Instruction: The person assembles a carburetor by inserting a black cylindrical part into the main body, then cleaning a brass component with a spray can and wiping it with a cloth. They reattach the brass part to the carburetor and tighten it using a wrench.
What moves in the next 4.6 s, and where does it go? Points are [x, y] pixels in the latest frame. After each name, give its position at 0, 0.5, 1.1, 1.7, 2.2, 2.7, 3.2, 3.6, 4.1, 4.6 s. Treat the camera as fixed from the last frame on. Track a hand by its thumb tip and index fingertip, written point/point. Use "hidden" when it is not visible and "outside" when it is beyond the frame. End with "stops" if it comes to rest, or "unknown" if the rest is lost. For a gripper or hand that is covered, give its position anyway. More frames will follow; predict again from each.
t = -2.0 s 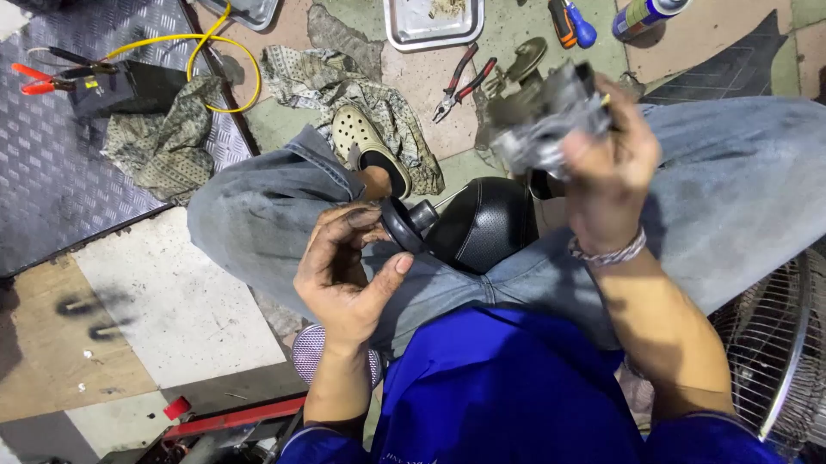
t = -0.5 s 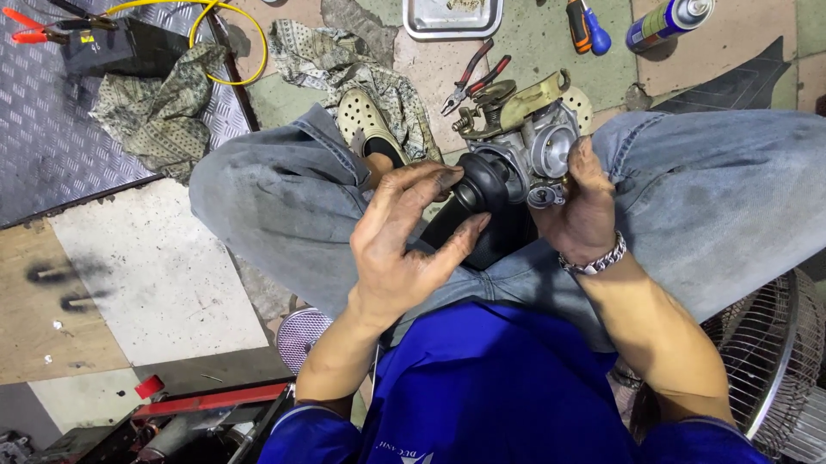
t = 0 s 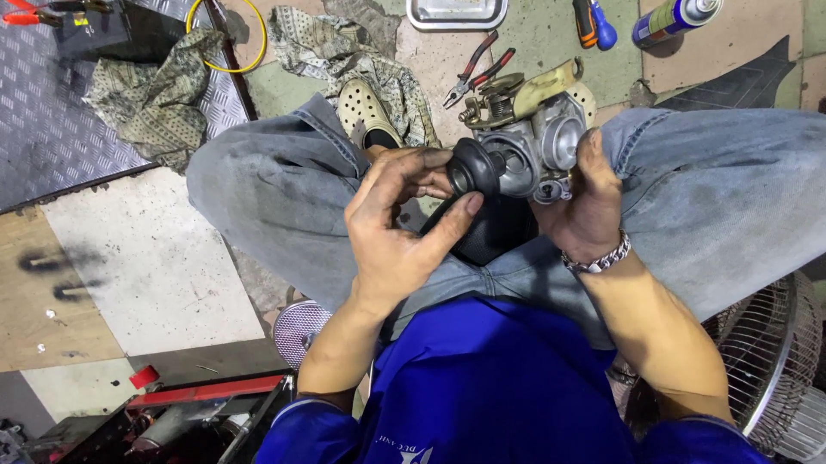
metal carburetor body: [534, 139] [534, 139] [528, 141] [527, 139] [531, 152] [563, 163] [562, 162] [534, 167] [501, 161] [506, 156]
black cylindrical diaphragm slide: [475, 170] [447, 176] [477, 176] [494, 164] [497, 185] [479, 213] [479, 220] [463, 200] [438, 180] [441, 180]
left hand: [476, 196]/[444, 159] [445, 201]/[412, 163] [462, 220]/[474, 190] [492, 221]/[511, 198] [478, 198]/[473, 187] [482, 256]/[448, 207] [469, 261]/[453, 218] [450, 236]/[431, 188] [435, 207]/[412, 161] [440, 207]/[412, 161]
right hand: [600, 134]/[562, 121] [611, 114]/[543, 116] [586, 123]/[544, 109] [571, 129]/[538, 111] [575, 171]/[558, 149] [552, 202]/[572, 180] [551, 205]/[561, 159] [567, 202]/[556, 152] [531, 189]/[531, 130] [547, 185]/[538, 136]

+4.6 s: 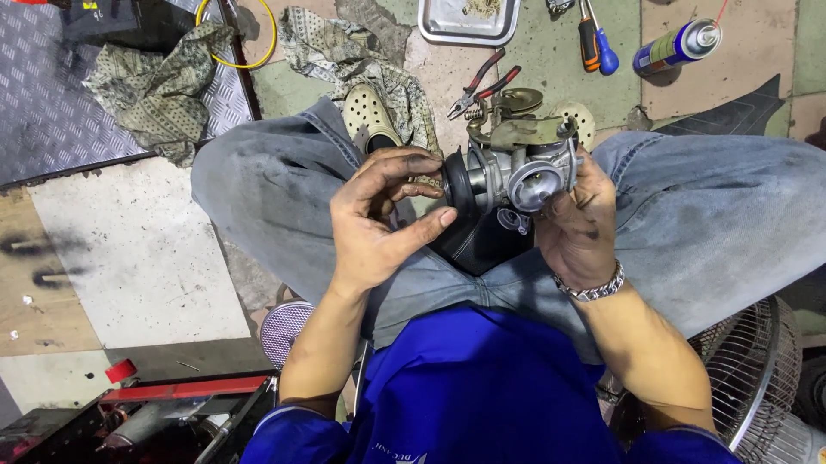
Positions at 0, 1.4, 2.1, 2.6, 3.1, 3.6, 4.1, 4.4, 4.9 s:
metal carburetor body: [519, 168] [534, 178] [509, 179] [485, 176] [489, 185] [487, 192] [492, 200] [498, 193] [499, 186]
black cylindrical diaphragm slide: [458, 187] [487, 215] [495, 205] [485, 186] [492, 202] [494, 218] [498, 227] [502, 214] [503, 197]
left hand: [455, 214]/[431, 166] [477, 242]/[459, 215] [529, 256]/[462, 172] [508, 216]/[457, 156] [457, 213]/[465, 174] [469, 212]/[465, 187] [478, 216]/[469, 199] [478, 204]/[469, 190] [490, 223]/[477, 197]
right hand: [559, 198]/[551, 151] [587, 210]/[557, 176] [566, 200]/[505, 179] [542, 199]/[520, 172] [533, 201]/[527, 146] [524, 209]/[523, 150] [526, 206]/[527, 162] [528, 194]/[518, 166] [532, 179]/[519, 159]

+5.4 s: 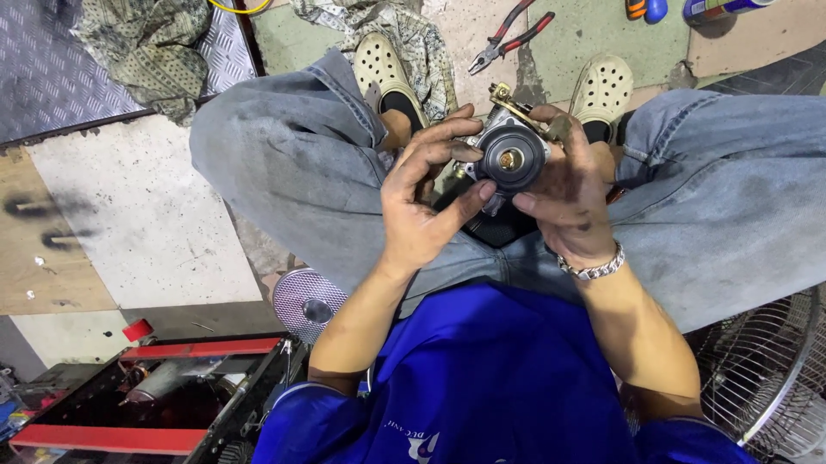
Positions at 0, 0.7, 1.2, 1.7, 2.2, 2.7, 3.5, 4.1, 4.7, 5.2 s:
metal carburetor body: [508, 150] [512, 150] [507, 152] [504, 155] [507, 156] [509, 154] [513, 153] [512, 158] [515, 176] [518, 130]
black cylindrical diaphragm slide: [511, 159] [517, 164] [509, 170] [502, 178] [504, 173] [511, 174] [514, 178] [500, 187] [502, 204] [518, 139]
left hand: [499, 185]/[478, 159] [492, 184]/[485, 159] [480, 176]/[461, 139] [476, 181]/[459, 148] [527, 212]/[480, 137] [535, 211]/[492, 123] [495, 202]/[483, 127] [528, 225]/[478, 162] [534, 237]/[458, 156] [483, 182]/[480, 58]
right hand: [508, 204]/[534, 112] [510, 199]/[544, 98] [512, 209]/[542, 104] [521, 196]/[538, 130] [529, 194]/[546, 113] [529, 201]/[553, 109] [528, 211]/[550, 110] [507, 221]/[570, 139] [552, 210]/[573, 154] [516, 209]/[597, 85]

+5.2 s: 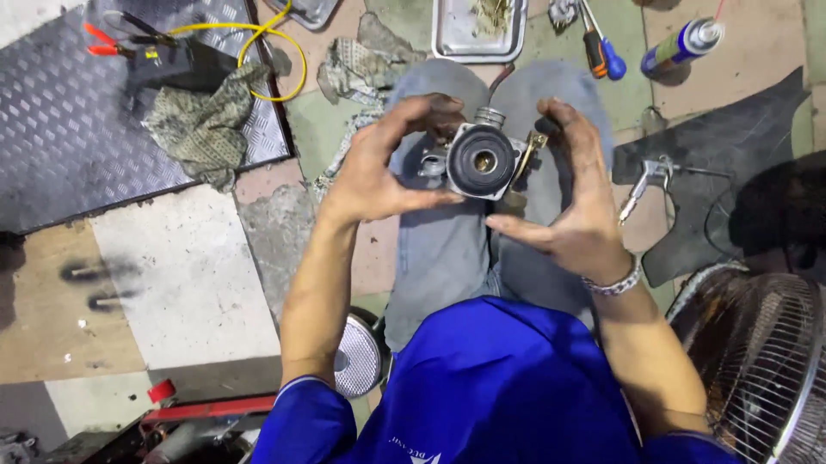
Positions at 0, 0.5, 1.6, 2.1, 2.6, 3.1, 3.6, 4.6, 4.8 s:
metal carburetor body: [481, 155] [490, 164] [511, 176] [516, 178] [508, 173] [509, 173] [511, 164] [503, 162] [502, 163]
black cylindrical diaphragm slide: [483, 161] [488, 174] [504, 203] [507, 206] [506, 199] [507, 197] [512, 179] [501, 177] [500, 179]
left hand: [459, 199]/[445, 102] [474, 209]/[459, 142] [485, 212]/[502, 179] [489, 212]/[510, 178] [486, 181]/[490, 161] [494, 177]/[489, 163] [486, 186]/[488, 153] [496, 210]/[484, 156] [495, 210]/[485, 156]
right hand: [489, 220]/[539, 115] [495, 210]/[531, 154] [497, 221]/[521, 183] [497, 222]/[530, 186] [500, 227]/[528, 189] [499, 220]/[532, 183] [500, 212]/[536, 158] [506, 203]/[522, 156] [506, 205]/[520, 157]

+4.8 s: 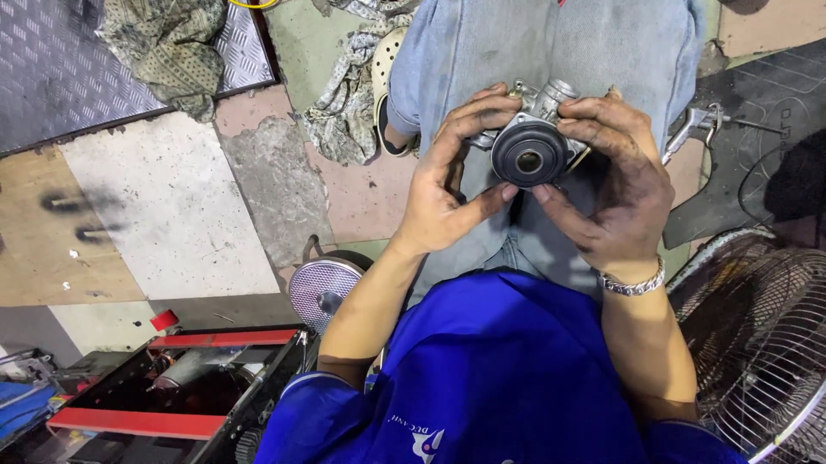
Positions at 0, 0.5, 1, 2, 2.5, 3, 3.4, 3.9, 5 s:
black cylindrical diaphragm slide: [528, 156] [523, 156] [527, 158] [530, 164] [528, 165] [530, 164] [528, 155] [529, 153] [530, 134]
left hand: [517, 193]/[511, 126] [522, 197]/[506, 125] [530, 197]/[513, 124] [527, 200]/[513, 129] [525, 202]/[512, 132] [505, 187]/[515, 132] [504, 190]/[509, 126] [512, 186]/[509, 123] [500, 161]/[497, 110]
right hand: [531, 188]/[558, 130] [549, 187]/[558, 137] [547, 178]/[562, 139] [563, 164]/[573, 128] [557, 155]/[571, 133] [563, 147]/[575, 133] [562, 136]/[567, 119] [542, 188]/[563, 125] [500, 165]/[597, 71]

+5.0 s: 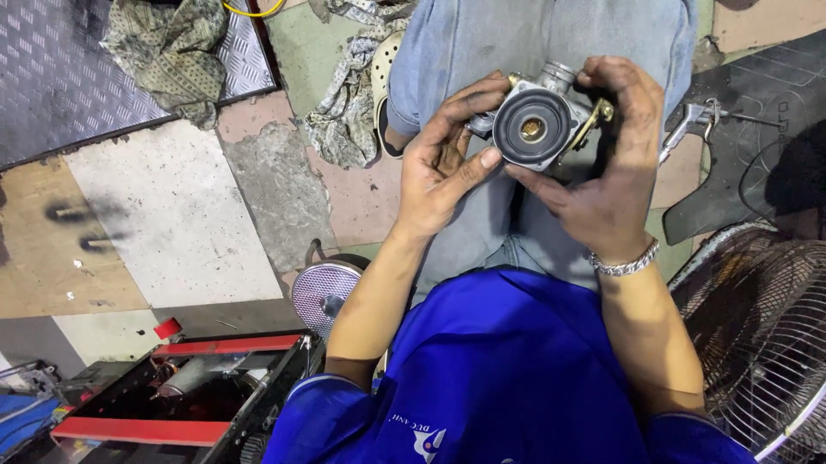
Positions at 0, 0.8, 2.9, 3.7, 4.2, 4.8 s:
metal carburetor body: [538, 121] [548, 91] [580, 117] [548, 81] [425, 102] [409, 76]
black cylindrical diaphragm slide: [532, 128] [541, 65] [595, 124] [562, 71] [422, 101] [408, 76]
left hand: [502, 156]/[498, 105] [500, 126]/[488, 59] outside [265, 60]/[265, 42] [423, 112]/[393, 97] [419, 97]/[386, 83]
right hand: [502, 160]/[595, 64] [514, 121]/[612, 22] [622, 99]/[568, 75] [589, 81]/[548, 59] [452, 109]/[459, 112] [421, 88]/[414, 74]

